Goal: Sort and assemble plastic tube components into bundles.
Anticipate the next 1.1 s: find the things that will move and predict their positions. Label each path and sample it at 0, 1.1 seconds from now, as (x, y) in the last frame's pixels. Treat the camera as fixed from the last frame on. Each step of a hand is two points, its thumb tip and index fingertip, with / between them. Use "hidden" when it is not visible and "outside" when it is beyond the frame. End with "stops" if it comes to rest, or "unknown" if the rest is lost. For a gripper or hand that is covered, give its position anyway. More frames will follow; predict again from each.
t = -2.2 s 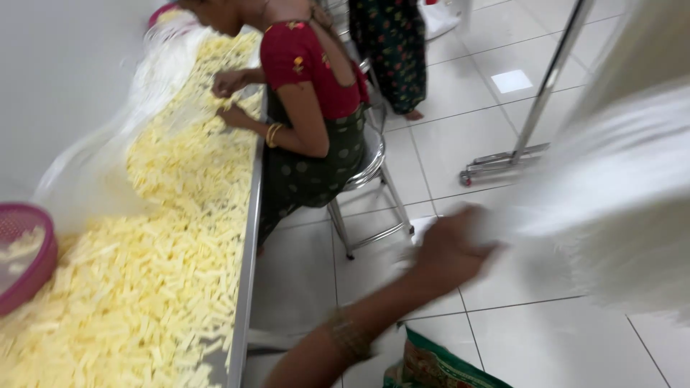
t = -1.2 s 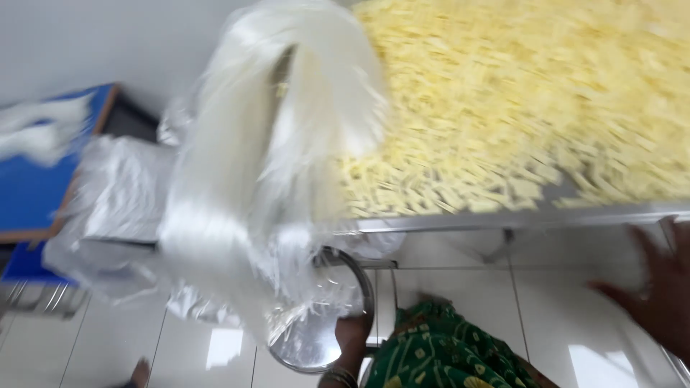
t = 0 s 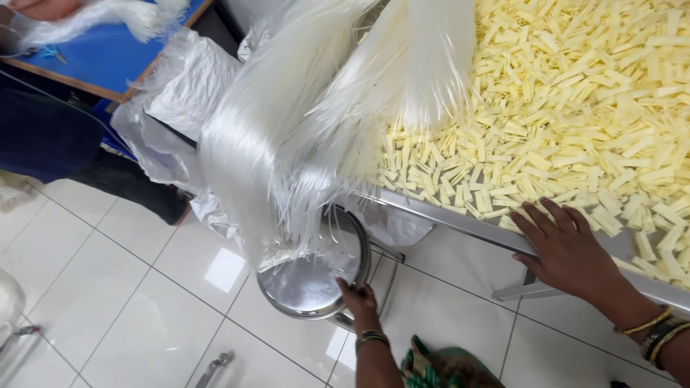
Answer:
round steel stool: (313, 265) (422, 292)
left hand: (335, 280)/(347, 276) (379, 309)/(355, 342)

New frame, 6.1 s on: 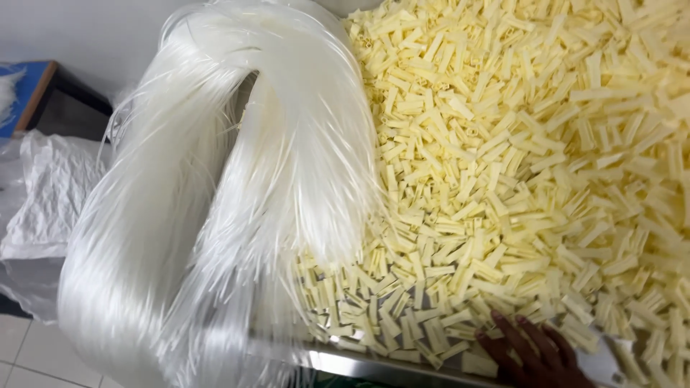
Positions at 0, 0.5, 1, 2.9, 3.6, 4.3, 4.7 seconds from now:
small bundle of translucent white tubes: hidden hidden hidden (279, 82) outside outside (283, 36)
right hand: (495, 365)/(483, 333) (497, 331)/(491, 312) (514, 209)/(516, 189) unknown

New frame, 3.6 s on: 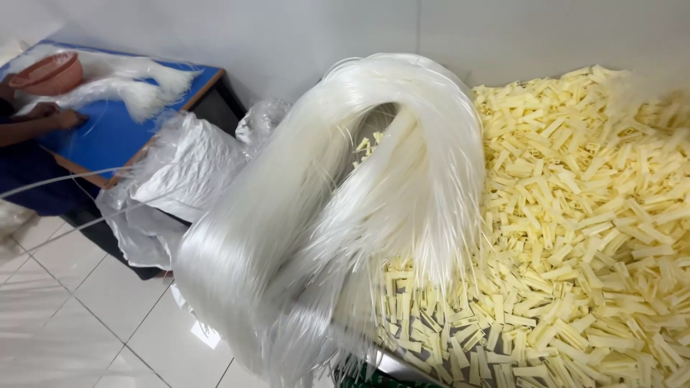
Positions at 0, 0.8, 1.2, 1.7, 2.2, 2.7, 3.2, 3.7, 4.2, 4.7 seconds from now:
small bundle of translucent white tubes: (432, 52) (411, 9) (510, 116) (497, 380) outside outside outside (524, 311) (510, 346) (522, 361)

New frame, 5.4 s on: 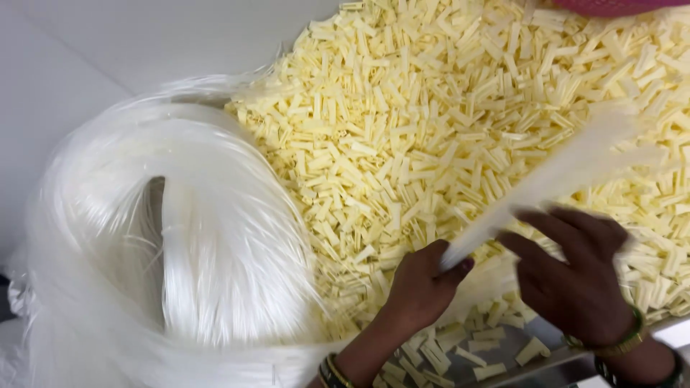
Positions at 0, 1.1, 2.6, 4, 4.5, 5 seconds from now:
small bundle of translucent white tubes: (415, 291) (437, 350) (417, 339) (430, 350) (418, 328) (423, 350)
small yellow plastic clamp: hidden hidden (348, 209) (443, 242) hidden hidden
left hand: (474, 267)/(454, 267) (408, 235)/(390, 221) (349, 214)/(348, 197) (448, 245)/(429, 222) (356, 235)/(348, 196) (411, 220)/(404, 200)
right hand: (527, 257)/(509, 238) (483, 264)/(479, 256) (520, 215)/(509, 212) (479, 262)/(476, 256) (508, 223)/(503, 227) (509, 259)/(504, 242)

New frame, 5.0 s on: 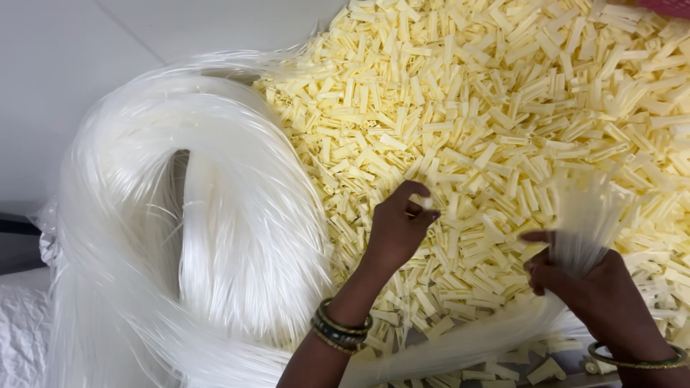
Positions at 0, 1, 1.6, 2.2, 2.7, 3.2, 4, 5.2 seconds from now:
small bundle of translucent white tubes: (437, 354) (444, 354) (443, 356) (436, 329) (438, 352) (440, 351) (455, 343) (440, 350)
small yellow plastic clamp: (422, 202) (440, 231) (447, 235) hidden hidden hidden hidden hidden
small yellow plastic clamp: hidden hidden hidden hidden hidden (435, 241) (472, 257) hidden
left hand: (432, 218)/(425, 196) (440, 228)/(424, 226) (448, 232)/(432, 228) (382, 237)/(365, 197) (422, 241)/(419, 219) (437, 238)/(421, 231) (471, 273)/(459, 213) (435, 225)/(429, 205)
right hand: (537, 266)/(532, 247) (514, 283)/(515, 276) (514, 285)/(511, 277) (535, 240)/(529, 243) (532, 270)/(528, 250) (505, 285)/(505, 278) (498, 266)/(498, 252) (509, 276)/(507, 264)

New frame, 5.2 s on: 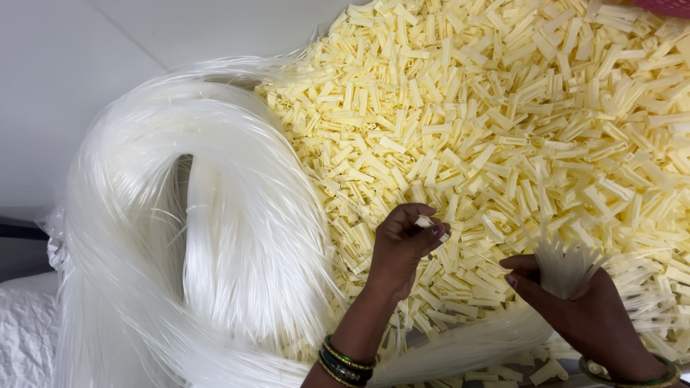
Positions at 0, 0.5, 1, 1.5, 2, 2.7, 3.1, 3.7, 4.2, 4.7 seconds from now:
small bundle of translucent white tubes: (442, 354) (441, 355) (453, 346) (443, 348) (445, 348) (445, 352) (456, 350) (444, 346) stops
small yellow plastic clamp: (429, 225) (442, 235) (461, 263) hidden hidden hidden hidden hidden hidden hidden
small yellow plastic clamp: hidden hidden hidden hidden (433, 220) (430, 225) (477, 249) hidden hidden hidden
small yellow plastic clamp: hidden hidden hidden hidden hidden hidden hidden hidden (438, 209) (437, 228)
left hand: (438, 228)/(432, 209) (441, 235)/(428, 229) (443, 283)/(442, 216) (417, 232)/(421, 218) (441, 233)/(431, 215) (425, 222)/(417, 221) (480, 259)/(443, 204) (426, 224)/(435, 212) (439, 226)/(438, 204) (448, 230)/(435, 221)
right hand: (512, 281)/(510, 268) (506, 286)/(509, 277) (514, 260)/(515, 252) (545, 252)/(536, 236) (522, 285)/(519, 270) (527, 291)/(529, 279) (510, 271)/(516, 258) (542, 249)/(536, 233) (526, 271)/(522, 256) (515, 282)/(517, 274)

